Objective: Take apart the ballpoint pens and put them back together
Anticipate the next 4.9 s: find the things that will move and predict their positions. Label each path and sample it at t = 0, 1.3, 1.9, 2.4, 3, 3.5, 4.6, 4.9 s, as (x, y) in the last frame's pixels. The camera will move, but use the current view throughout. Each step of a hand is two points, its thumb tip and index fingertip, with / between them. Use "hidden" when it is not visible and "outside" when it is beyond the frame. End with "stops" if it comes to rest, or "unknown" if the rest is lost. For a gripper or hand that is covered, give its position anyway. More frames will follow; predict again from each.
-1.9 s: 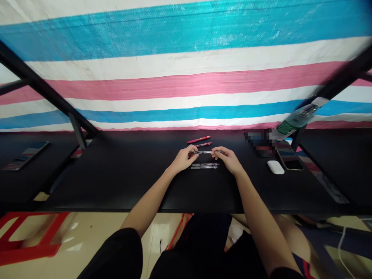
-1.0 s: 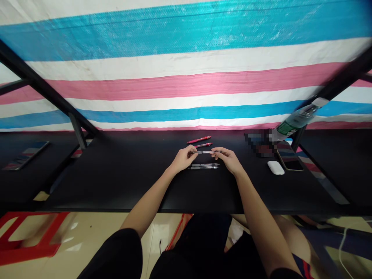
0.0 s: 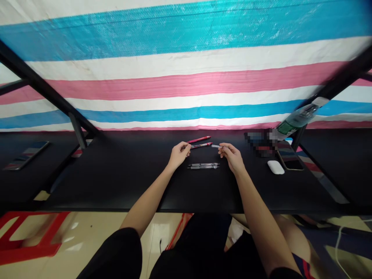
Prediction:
clear pen rear barrel: (217, 146) (216, 147) (222, 143) (230, 143) (224, 143) stops

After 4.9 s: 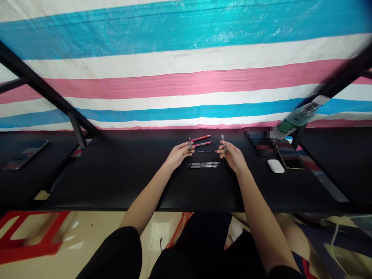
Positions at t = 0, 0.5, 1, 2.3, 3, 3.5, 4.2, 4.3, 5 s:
thin black ink refill: (209, 151) (209, 151) (209, 151) (209, 151) (216, 142) stops
right hand: (225, 144)/(220, 142) (223, 145)/(223, 141) (224, 148)/(223, 147) (216, 152)/(214, 150) (222, 146)/(221, 147) (223, 146)/(221, 145) (226, 145)/(224, 144) (226, 145)/(224, 144) (229, 143)/(224, 141)

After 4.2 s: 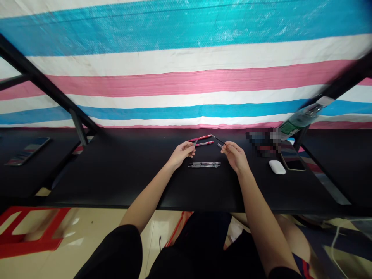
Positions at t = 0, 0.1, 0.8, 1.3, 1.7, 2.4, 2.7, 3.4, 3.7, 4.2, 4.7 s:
clear pen with grey grip: (194, 144) (194, 144) (196, 143) (197, 143) (197, 143) (197, 144) (197, 144) (200, 149) (201, 149) (197, 144) (197, 144)
thin black ink refill: (219, 140) (218, 140) (216, 140) (214, 142) (214, 143) (213, 143) (213, 143) (209, 149) (208, 149) (206, 140) (207, 141)
right hand: (228, 145)/(226, 144) (228, 145)/(225, 144) (230, 143)/(225, 141) (229, 144)/(223, 142) (228, 144)/(222, 143) (229, 143)/(222, 143) (229, 144)/(222, 143) (220, 148)/(212, 150) (217, 150)/(210, 150) (228, 145)/(225, 145) (224, 148)/(225, 151)

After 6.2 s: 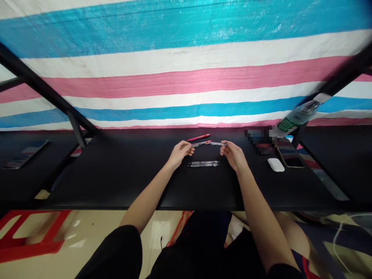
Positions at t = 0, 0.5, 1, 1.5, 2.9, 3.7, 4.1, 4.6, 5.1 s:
clear pen with grey grip: (196, 145) (196, 145) (202, 146) (203, 147) (204, 146) stops
left hand: (193, 144)/(191, 146) (192, 143)/(190, 146) (194, 143)/(191, 151) (195, 144)/(193, 151) (196, 145)/(194, 151) (198, 148)/(196, 150) stops
right hand: (228, 142)/(222, 142) (230, 141)/(224, 142) (224, 144)/(217, 144) stops

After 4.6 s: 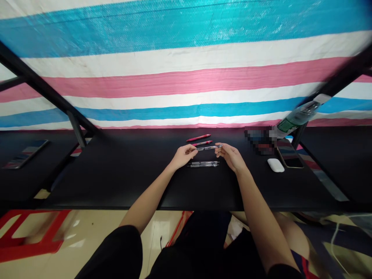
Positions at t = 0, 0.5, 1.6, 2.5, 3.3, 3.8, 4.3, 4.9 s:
clear pen with grey grip: (205, 148) (206, 148) (226, 150) (228, 148) (230, 154) (206, 154) (203, 155) (202, 159)
left hand: (199, 152)/(197, 153) (198, 151)/(197, 153) (197, 149)/(198, 152) (196, 149)/(198, 152) (196, 150)/(198, 153) (200, 158)/(202, 157) (196, 158)/(196, 159) (191, 149)/(193, 150)
right hand: (223, 145)/(216, 145) (223, 145)/(217, 145) (246, 139)/(243, 144) (259, 139)/(250, 153) (246, 137)/(235, 146) (214, 150)/(211, 152) (211, 154)/(209, 154) (211, 156)/(207, 157)

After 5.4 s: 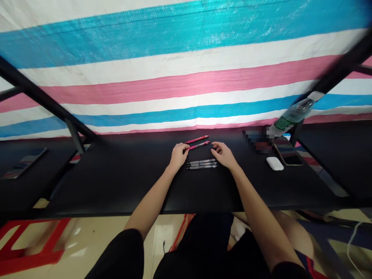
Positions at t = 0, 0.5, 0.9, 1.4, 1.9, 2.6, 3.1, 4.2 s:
right hand: (212, 149)/(210, 145) (211, 144)/(210, 148) (211, 142)/(209, 143) (210, 143)/(209, 144) (209, 143)/(208, 144) (211, 142)/(208, 141) (212, 142)/(209, 141) (220, 138)/(218, 139)

